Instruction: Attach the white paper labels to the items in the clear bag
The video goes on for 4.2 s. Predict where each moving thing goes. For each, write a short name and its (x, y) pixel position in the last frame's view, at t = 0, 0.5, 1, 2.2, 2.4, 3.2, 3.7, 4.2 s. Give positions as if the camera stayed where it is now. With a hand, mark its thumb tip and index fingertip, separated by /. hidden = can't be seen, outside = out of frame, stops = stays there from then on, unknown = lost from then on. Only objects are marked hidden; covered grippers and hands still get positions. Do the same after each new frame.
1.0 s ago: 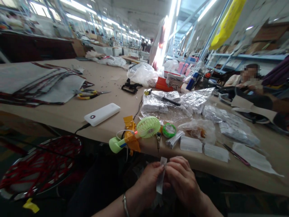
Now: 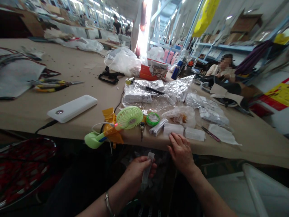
white paper label set: (148, 168) (153, 165) (152, 166) (151, 168) (152, 168) (148, 168) (149, 171) (150, 177)
left hand: (153, 160)/(154, 161) (157, 156)/(161, 158) (157, 156)/(159, 158) (156, 159)/(158, 161) (158, 159)/(161, 160) (152, 158)/(153, 161) (155, 160)/(157, 164) (159, 165)/(158, 171)
right hand: (170, 144)/(170, 135) (174, 150)/(170, 150) (156, 172)/(153, 174) (193, 147)/(190, 145) (170, 164)/(165, 163) (151, 176)/(146, 178) (159, 160)/(156, 151) (156, 167)/(151, 163)

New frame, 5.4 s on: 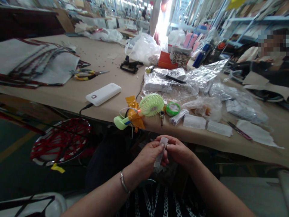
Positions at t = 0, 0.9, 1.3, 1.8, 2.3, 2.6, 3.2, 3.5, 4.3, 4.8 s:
white paper label set: (160, 153) (160, 153) (160, 143) (161, 135) (161, 134) (161, 133) (159, 138) hidden hidden hidden
left hand: (166, 143)/(166, 155) (167, 145)/(168, 152) (165, 143)/(165, 150) (160, 133)/(163, 137) (160, 131)/(162, 135) (159, 130)/(162, 134) (159, 136)/(161, 140) (157, 140)/(159, 140) (175, 138)/(176, 139) (176, 139)/(179, 141)
right hand: (166, 147)/(158, 140) (166, 142)/(166, 143) (164, 139)/(165, 141) (164, 132)/(163, 134) (164, 131)/(163, 133) (164, 130)/(164, 132) (175, 133)/(173, 132) (176, 129)/(176, 123) (187, 135)/(187, 126) (188, 140)/(185, 140)

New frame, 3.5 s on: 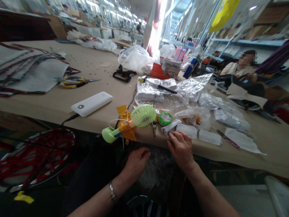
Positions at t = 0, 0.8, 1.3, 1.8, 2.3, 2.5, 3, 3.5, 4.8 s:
white paper label set: hidden (164, 157) (165, 160) (165, 162) (164, 163) (164, 163) (165, 163) (161, 161) (160, 167)
left hand: (150, 153)/(152, 152) (168, 150)/(170, 151) (169, 151)/(173, 154) (172, 157)/(173, 157) (169, 154)/(171, 157) (169, 155)/(171, 158) (169, 155)/(172, 157) (167, 155)/(166, 156) (166, 158)/(168, 163)
right hand: (169, 140)/(169, 134) (180, 146)/(180, 137) (182, 152)/(178, 152) (168, 170)/(165, 172) (197, 148)/(204, 136) (203, 149)/(203, 141) (195, 157)/(191, 155) (164, 169)/(160, 170) (167, 158)/(163, 146)

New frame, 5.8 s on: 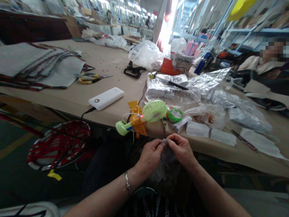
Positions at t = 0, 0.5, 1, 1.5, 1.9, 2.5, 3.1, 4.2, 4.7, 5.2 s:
white paper label set: hidden hidden hidden hidden hidden (176, 150) (175, 156) stops
left hand: (165, 145)/(167, 147) (163, 138)/(166, 143) (163, 136)/(165, 142) (163, 141)/(164, 148) (159, 147)/(162, 148) (180, 144)/(181, 147) (178, 147)/(180, 149) (180, 151)/(181, 153) (179, 151)/(179, 153) (182, 154)/(181, 153)
right hand: (167, 141)/(167, 142) (167, 138)/(166, 140) (168, 137)/(166, 139) (173, 142)/(172, 141) (180, 137)/(178, 131) (181, 161)/(177, 160) (196, 141)/(194, 140) (211, 146)/(220, 135) (223, 149)/(220, 146) (177, 163)/(172, 163)

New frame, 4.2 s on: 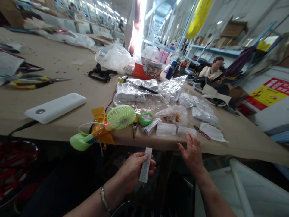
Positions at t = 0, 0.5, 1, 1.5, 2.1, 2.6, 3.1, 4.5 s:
white paper label set: (146, 165) (146, 165) (143, 164) (141, 164) (143, 171) (143, 175) (138, 170) (133, 149)
left hand: (150, 155)/(151, 157) (149, 155)/(150, 157) (149, 159)/(150, 157) (146, 156)/(146, 157) (149, 159)/(151, 164) (151, 165)/(151, 170) (146, 161)/(147, 165) (131, 146)/(135, 150)
right hand: (178, 144)/(184, 133) (187, 145)/(184, 143) (146, 169)/(140, 170) (145, 171)/(140, 173) (150, 163)/(146, 153) (147, 166)/(143, 158) (145, 161)/(143, 150) (137, 145)/(136, 148)

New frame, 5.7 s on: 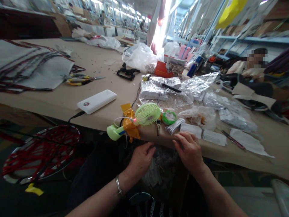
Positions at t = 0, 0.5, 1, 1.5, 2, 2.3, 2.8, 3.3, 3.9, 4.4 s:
white paper label set: hidden (174, 134) (171, 150) (168, 162) (172, 162) (172, 164) (173, 166) (170, 167) stops
single white paper label: hidden hidden hidden hidden hidden hidden hidden hidden (208, 141) (215, 142)
left hand: (155, 148)/(158, 147) (160, 154)/(163, 158) (177, 148)/(177, 149) (173, 153)/(174, 153) (177, 155)/(180, 155) (178, 156)/(180, 157) (180, 161)/(183, 159) (177, 158)/(179, 157) (174, 158)/(176, 158) (173, 158)/(174, 158)
right hand: (175, 142)/(174, 137) (176, 140)/(175, 140) (181, 161)/(176, 158) (189, 143)/(185, 141) (173, 169)/(169, 171) (174, 171)/(170, 175) (176, 172)/(172, 174) (184, 168)/(181, 158) (210, 148)/(210, 144) (217, 150)/(212, 146)

